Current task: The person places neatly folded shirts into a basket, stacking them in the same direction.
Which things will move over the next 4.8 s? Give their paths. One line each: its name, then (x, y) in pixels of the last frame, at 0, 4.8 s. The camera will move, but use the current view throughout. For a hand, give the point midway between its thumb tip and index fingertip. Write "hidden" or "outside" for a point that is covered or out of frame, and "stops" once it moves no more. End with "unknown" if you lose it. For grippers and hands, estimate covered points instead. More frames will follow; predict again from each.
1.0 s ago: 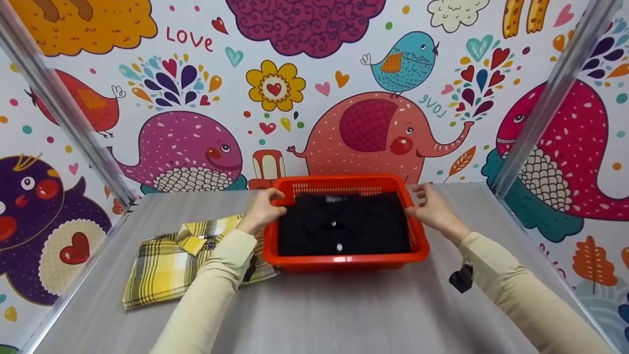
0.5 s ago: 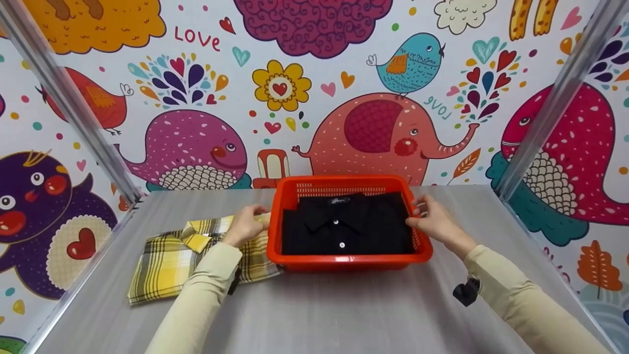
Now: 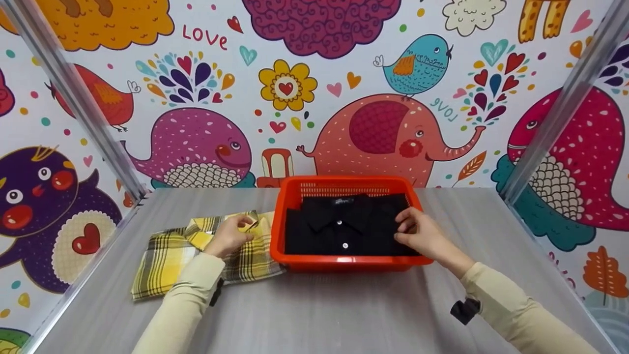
folded yellow plaid shirt: (206, 255) (196, 288)
right hand: (396, 233) (259, 279)

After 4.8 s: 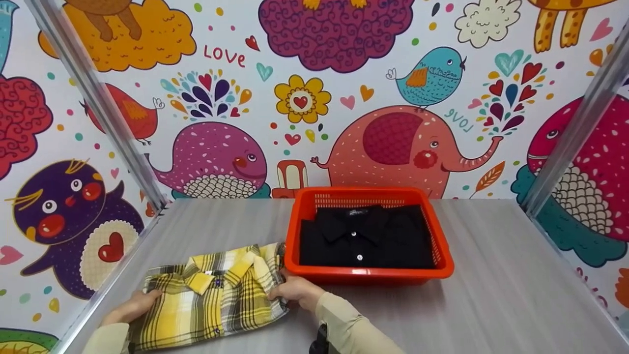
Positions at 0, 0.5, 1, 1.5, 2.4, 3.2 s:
folded yellow plaid shirt: (212, 297) (208, 299) (209, 281) (240, 255) (345, 225) (369, 231)
right hand: (273, 289) (261, 289) (265, 274) (302, 251) (411, 224) (429, 228)

